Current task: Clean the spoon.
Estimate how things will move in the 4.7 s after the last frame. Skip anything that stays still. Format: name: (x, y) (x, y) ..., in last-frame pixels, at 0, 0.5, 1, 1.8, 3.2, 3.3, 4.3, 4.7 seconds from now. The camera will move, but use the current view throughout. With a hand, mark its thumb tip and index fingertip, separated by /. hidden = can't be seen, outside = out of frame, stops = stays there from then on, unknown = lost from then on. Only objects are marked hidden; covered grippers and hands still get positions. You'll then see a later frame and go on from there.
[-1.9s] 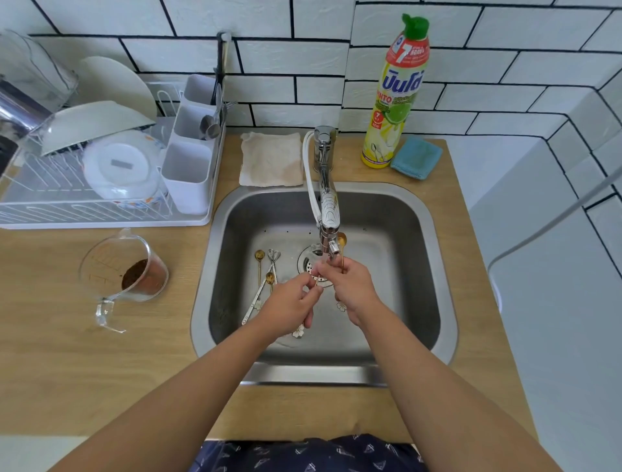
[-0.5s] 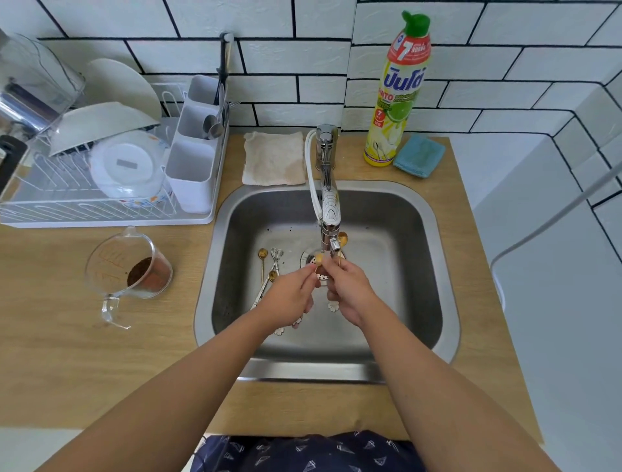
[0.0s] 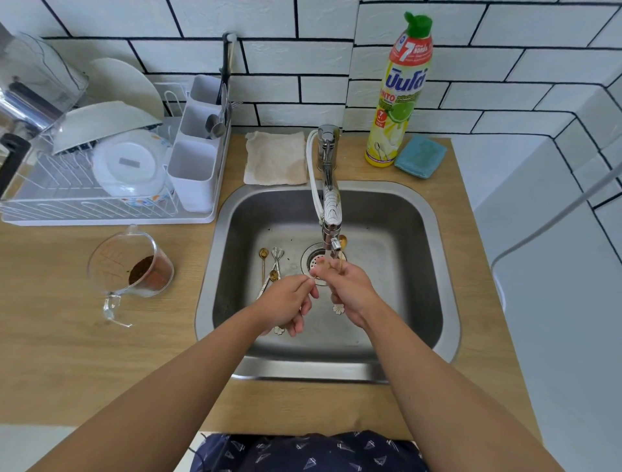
gold spoon with flower handle: (340, 274) (345, 272) (342, 273) (343, 274) (381, 269) (380, 268) (378, 274) (376, 269)
gold spoon with flower handle: (302, 294) (304, 293) (299, 292) (308, 292) (350, 263) (348, 262) (345, 262) (344, 257)
left hand: (312, 278)/(315, 297) (312, 281)/(311, 301) (302, 284)/(300, 305) (310, 287)/(312, 307) (339, 263)/(345, 266) (346, 256)/(342, 268) (330, 258)/(331, 265) (316, 249)/(329, 262)
right hand: (314, 267)/(316, 268) (323, 260)/(321, 265) (329, 258)/(319, 261) (329, 257)/(321, 264) (359, 252)/(362, 253) (360, 251)/(361, 255) (361, 253)/(356, 260) (358, 250)/(357, 253)

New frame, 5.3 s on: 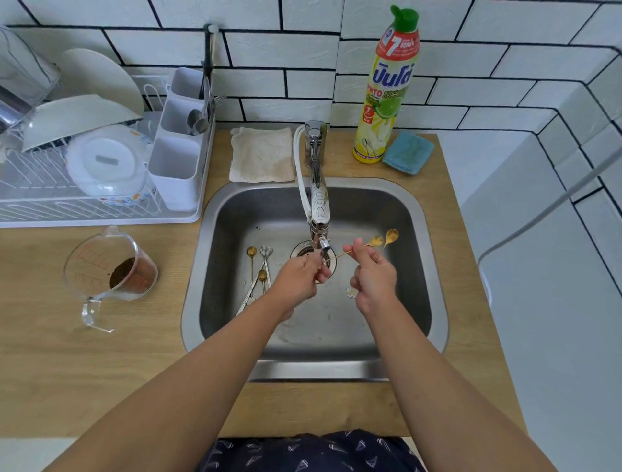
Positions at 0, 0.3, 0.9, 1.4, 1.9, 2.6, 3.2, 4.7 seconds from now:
gold spoon with flower handle: (372, 264) (369, 267) (341, 264) (323, 281) (327, 278) (353, 262) (329, 278) (324, 286)
gold spoon with flower handle: (340, 256) (338, 259) (309, 272) (297, 290) (293, 289) (319, 265) (297, 284) (309, 275)
left hand: (319, 252)/(328, 272) (323, 263)/(327, 274) (302, 281)/(306, 293) (303, 286)/(306, 299) (296, 278)/(294, 290) (307, 273)/(317, 289) (292, 270)/(304, 287) (299, 277)/(299, 280)
right hand: (357, 241)/(352, 250) (352, 246)/(346, 254) (319, 251)/(313, 255) (297, 271)/(297, 274) (297, 270)/(297, 272) (329, 246)/(325, 250) (304, 266)/(303, 267) (297, 275)/(299, 278)

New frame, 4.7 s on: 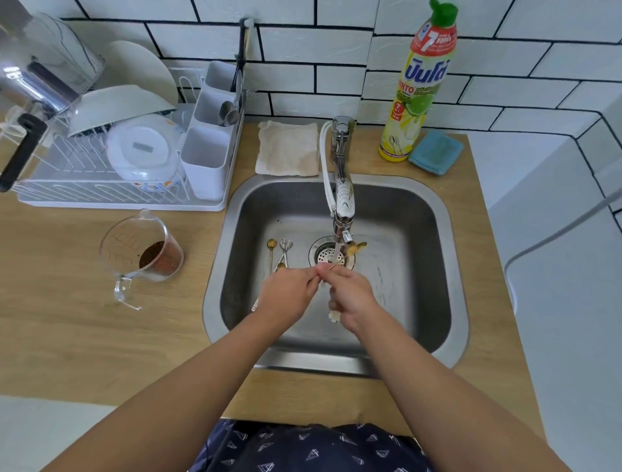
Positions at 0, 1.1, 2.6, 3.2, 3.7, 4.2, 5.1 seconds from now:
gold spoon with flower handle: (343, 281) (348, 269) (349, 271) (349, 268) (362, 265) (381, 263) (378, 265)
gold spoon with flower handle: (328, 270) (310, 286) (306, 278) (309, 280) (340, 260) (366, 249) (356, 255)
left hand: (319, 270)/(318, 274) (300, 300)/(301, 312) (301, 278)/(293, 301) (306, 280)/(302, 301) (330, 261)/(334, 271) (345, 253)/(358, 252) (344, 261)/(347, 260)
right hand: (317, 269)/(318, 272) (331, 252)/(327, 260) (336, 253)/(325, 254) (331, 249)/(325, 258) (345, 247)/(342, 256) (368, 241)/(360, 249) (364, 242)/(356, 254)

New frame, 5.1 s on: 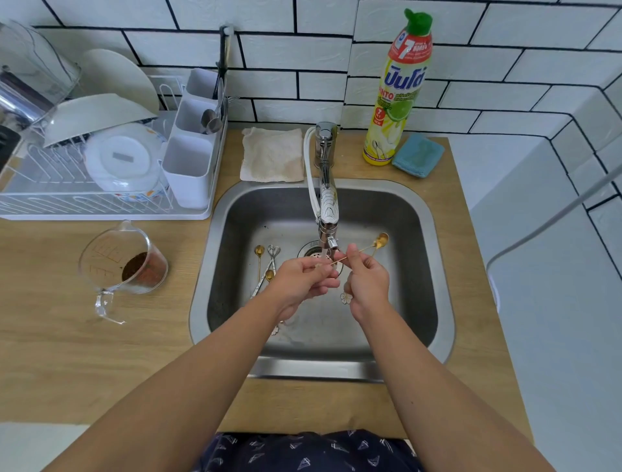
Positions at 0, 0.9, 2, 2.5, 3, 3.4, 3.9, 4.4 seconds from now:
gold spoon with flower handle: (364, 269) (366, 262) (361, 264) (356, 271) (359, 278) (344, 275) stops
gold spoon with flower handle: (343, 260) (345, 252) (363, 268) (360, 275) (357, 273) (339, 272) stops
gold spoon with flower handle: (272, 302) (272, 302) (272, 302) (272, 298) (307, 296) (311, 292) (306, 292) (306, 294)
left hand: (331, 266)/(334, 265) (322, 254)/(330, 266) (270, 297)/(267, 299) (272, 297)/(268, 299) (311, 292)/(308, 298) (317, 287)/(313, 294) (313, 282)/(311, 287) (313, 281)/(313, 286)
right hand: (350, 246)/(342, 259) (351, 241)/(346, 253) (361, 254)/(351, 259) (355, 259)/(340, 259) (353, 256)/(341, 258) (315, 263)/(322, 263) (325, 259)/(320, 266) (320, 257)/(320, 264)

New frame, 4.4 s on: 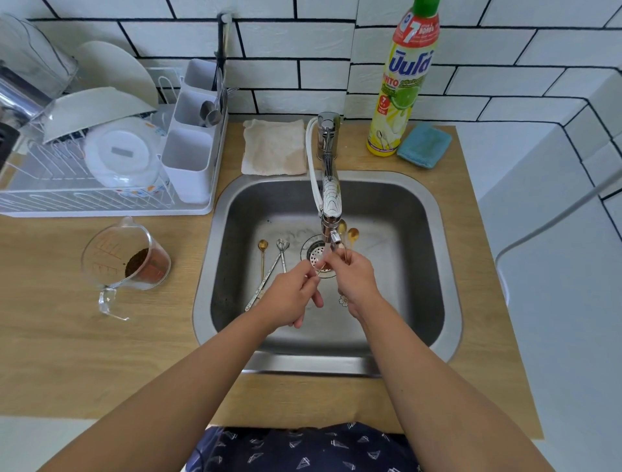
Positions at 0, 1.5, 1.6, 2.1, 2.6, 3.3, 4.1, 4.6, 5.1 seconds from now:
gold spoon with flower handle: (348, 268) (344, 270) (345, 271) (344, 274) (345, 272) (376, 268) (382, 262) (380, 266) (374, 262)
gold spoon with flower handle: (342, 264) (339, 264) (342, 264) (340, 268) (339, 267) (373, 262) (380, 255) (379, 260) (372, 256)
gold spoon with flower handle: (309, 289) (305, 282) (304, 281) (301, 284) (309, 275) (344, 255) (352, 249) (349, 254) (343, 247)
left hand: (317, 275)/(316, 281) (310, 272)/(312, 286) (308, 274)/(310, 287) (307, 273)/(310, 291) (316, 262)/(318, 279) (329, 251)/(333, 258) (329, 245)/(336, 258) (340, 260)/(343, 266) (326, 250)/(334, 259)
right hand: (324, 251)/(324, 259) (329, 250)/(320, 255) (332, 251)/(320, 253) (322, 259)/(319, 260) (321, 255)/(324, 263) (361, 246)/(355, 254) (364, 236)/(357, 243) (361, 242)/(359, 249) (352, 242)/(353, 244)

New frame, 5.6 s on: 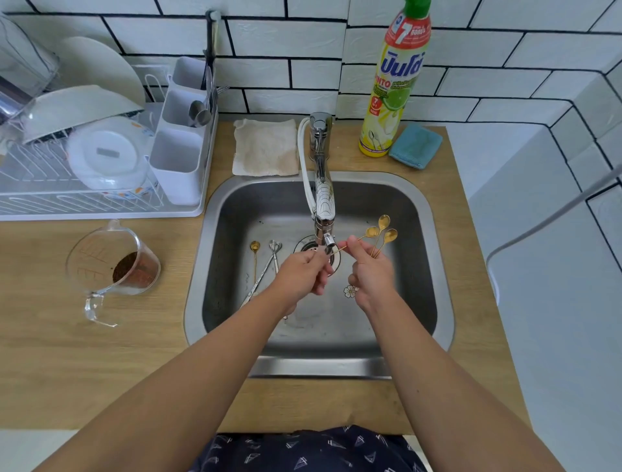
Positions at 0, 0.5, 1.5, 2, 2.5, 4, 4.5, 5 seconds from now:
gold spoon with flower handle: (370, 263) (351, 270) (337, 283) (350, 270) (359, 271) (355, 250) (362, 270) (361, 274)
gold spoon with flower handle: (367, 256) (349, 263) (332, 277) (347, 263) (357, 264) (353, 255) (359, 265) (357, 267)
gold spoon with flower handle: (339, 246) (317, 264) (313, 276) (320, 259) (323, 262) (352, 266) (361, 280) (361, 282)
small silver fork: (258, 281) (258, 281) (258, 281) (258, 281) (258, 281) (258, 281) (258, 281) (272, 280)
left hand: (328, 249)/(330, 272) (305, 276)/(312, 290) (314, 252)/(312, 286) (297, 263)/(303, 280) (305, 264)/(310, 279) (320, 284)/(304, 287) (280, 291)/(271, 288) (284, 291)/(280, 297)
right hand: (349, 239)/(348, 244) (323, 251)/(327, 251) (308, 265)/(309, 266) (329, 248)/(330, 251) (337, 247)/(336, 251) (348, 239)/(339, 256) (356, 250)/(342, 253) (353, 250)/(344, 255)

